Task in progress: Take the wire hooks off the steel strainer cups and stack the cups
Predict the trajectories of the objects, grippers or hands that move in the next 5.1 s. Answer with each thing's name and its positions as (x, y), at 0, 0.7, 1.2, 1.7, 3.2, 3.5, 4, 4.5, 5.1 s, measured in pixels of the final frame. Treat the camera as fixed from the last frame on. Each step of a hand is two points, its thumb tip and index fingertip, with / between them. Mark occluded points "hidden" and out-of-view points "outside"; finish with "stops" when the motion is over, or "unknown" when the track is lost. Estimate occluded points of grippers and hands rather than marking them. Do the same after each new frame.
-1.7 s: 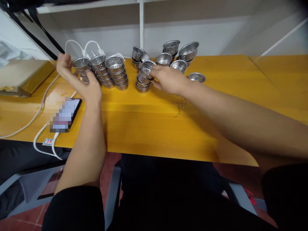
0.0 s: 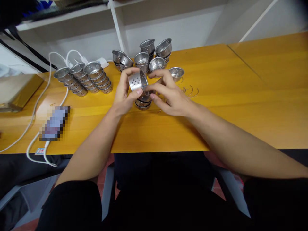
steel strainer cup: (138, 81) (142, 82) (125, 80) (131, 89) hidden hidden hidden hidden (129, 81)
steel strainer cup: (145, 96) (145, 96) (145, 96) (145, 96) (146, 86) (139, 80) (128, 82) (132, 84) (128, 80)
steel strainer cup: (143, 103) (143, 103) (143, 103) (143, 103) (143, 103) (143, 103) (143, 103) (143, 103) (143, 92)
left hand: (138, 97)/(138, 71) (143, 97)/(141, 72) (135, 86)/(123, 71) (134, 96)/(128, 81) (150, 99)/(148, 75) (145, 94)/(135, 69) (134, 89)/(124, 75) (137, 91)/(128, 77) (148, 107)/(143, 82)
right hand: (149, 99)/(142, 91) (148, 97)/(150, 91) (158, 93)/(162, 88) (161, 98)/(163, 94) (148, 97)/(152, 92) (155, 84)/(153, 80) (157, 98)/(160, 96) (155, 98)/(157, 95) (149, 98)/(147, 98)

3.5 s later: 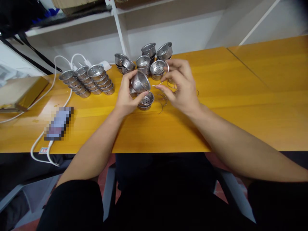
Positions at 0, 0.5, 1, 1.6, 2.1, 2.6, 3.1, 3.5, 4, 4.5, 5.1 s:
steel strainer cup: hidden hidden hidden (131, 83) (131, 83) (131, 83) (131, 83) (131, 83) (131, 83) (135, 92) hidden
steel strainer cup: (141, 82) (130, 84) (134, 86) (130, 82) (130, 82) (130, 82) (130, 82) (130, 82) (130, 82) (135, 88) hidden
steel strainer cup: (145, 99) (145, 99) (145, 99) (144, 94) (148, 91) (146, 91) (146, 91) (126, 76) (131, 81) stops
steel strainer cup: (145, 106) (145, 106) (145, 106) (145, 106) (145, 106) (145, 106) (145, 106) (145, 106) (145, 106) (145, 106) (149, 84)
left hand: (146, 96)/(137, 71) (136, 91)/(126, 78) (139, 93)/(130, 79) (150, 108)/(145, 84) (150, 103)/(148, 81) (150, 105)/(149, 80) (149, 104)/(148, 81) (133, 87)/(123, 70) (136, 89)/(128, 78) (134, 89)/(125, 74) (150, 100)/(144, 77)
right hand: (156, 86)/(155, 82) (158, 99)/(161, 98) (157, 100)/(158, 97) (151, 100)/(148, 100) (148, 106)/(145, 101) (147, 102)/(149, 98) (149, 103)/(151, 97) (156, 94)/(159, 91) (154, 99)/(156, 96) (155, 100)/(149, 91) (152, 97)/(146, 97)

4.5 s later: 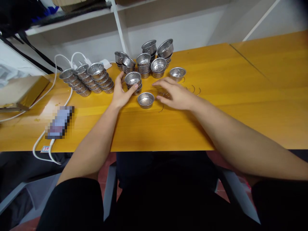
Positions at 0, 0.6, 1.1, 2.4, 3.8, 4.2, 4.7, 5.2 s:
steel strainer cup: (146, 100) (149, 82) (146, 86) (132, 75) (130, 76) stops
steel strainer cup: (177, 74) (177, 74) (177, 74) (177, 74) (176, 76) (157, 71) (149, 85) (148, 86)
left hand: (135, 87)/(125, 72) (150, 98)/(144, 75) (154, 101)/(146, 77) (135, 84)/(130, 71) (137, 87)/(119, 64) (149, 96)/(139, 66) (153, 102)/(149, 76) (153, 103)/(149, 77)
right hand: (156, 98)/(150, 90) (152, 95)/(146, 95) (149, 99)/(145, 91) (149, 100)/(146, 77) (176, 81)/(175, 81) (155, 86)/(154, 83) (153, 96)/(150, 91) (156, 87)/(153, 79)

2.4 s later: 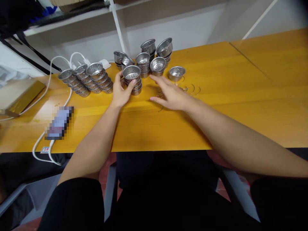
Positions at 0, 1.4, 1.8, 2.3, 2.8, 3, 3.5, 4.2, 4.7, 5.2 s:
steel strainer cup: (136, 90) hidden hidden hidden hidden hidden (133, 90) (142, 96) stops
steel strainer cup: (135, 86) hidden hidden hidden hidden hidden (133, 86) (141, 93) stops
steel strainer cup: (134, 81) (131, 82) hidden hidden hidden hidden (133, 82) (141, 88) stops
steel strainer cup: (131, 74) (129, 75) (129, 72) (129, 72) (129, 72) (129, 72) (129, 72) (140, 83) stops
steel strainer cup: (177, 74) (176, 75) (157, 71) (148, 85) (148, 85) (142, 80) (119, 68) (138, 75) stops
left hand: (135, 84)/(129, 70) (137, 86)/(118, 64) (149, 96)/(139, 65) (152, 101)/(149, 75) (153, 103)/(149, 77) (146, 97)/(137, 69) (121, 76)/(121, 58) (140, 87)/(136, 68) (140, 86)/(137, 66) (141, 85)/(138, 63)
right hand: (149, 99)/(146, 77) (176, 80)/(175, 81) (155, 86)/(154, 82) (153, 95)/(149, 91) (156, 86)/(153, 78) (160, 84)/(159, 78) (150, 100)/(147, 86) (149, 101)/(142, 73) (147, 103)/(139, 80) (146, 103)/(139, 78)

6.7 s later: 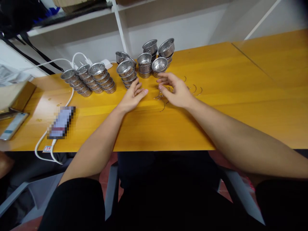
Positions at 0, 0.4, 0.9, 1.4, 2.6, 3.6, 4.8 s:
steel strainer cup: (135, 89) (130, 88) (124, 86) stops
steel strainer cup: (130, 82) (125, 81) stops
steel strainer cup: (129, 78) (123, 77) (120, 77) stops
steel strainer cup: (128, 74) (121, 73) (118, 73) stops
steel strainer cup: (126, 69) (119, 67) (115, 66) stops
steel strainer cup: (159, 65) (159, 65) (159, 65) (160, 66) (160, 82) (148, 90) (148, 92)
steel strainer cup: (158, 74) (158, 74) (158, 74) (159, 74) (160, 92) stops
left hand: (147, 91)/(140, 78) (141, 87)/(134, 78) (141, 89)/(140, 84) (143, 91)/(142, 87) (150, 101)/(149, 87) (156, 102)/(149, 80) (156, 104)/(150, 84)
right hand: (156, 89)/(153, 76) (156, 89)/(153, 77) (160, 84)/(161, 73) (157, 75)/(162, 71) (162, 93)/(164, 86) (148, 101)/(149, 94) (147, 100)/(149, 95)

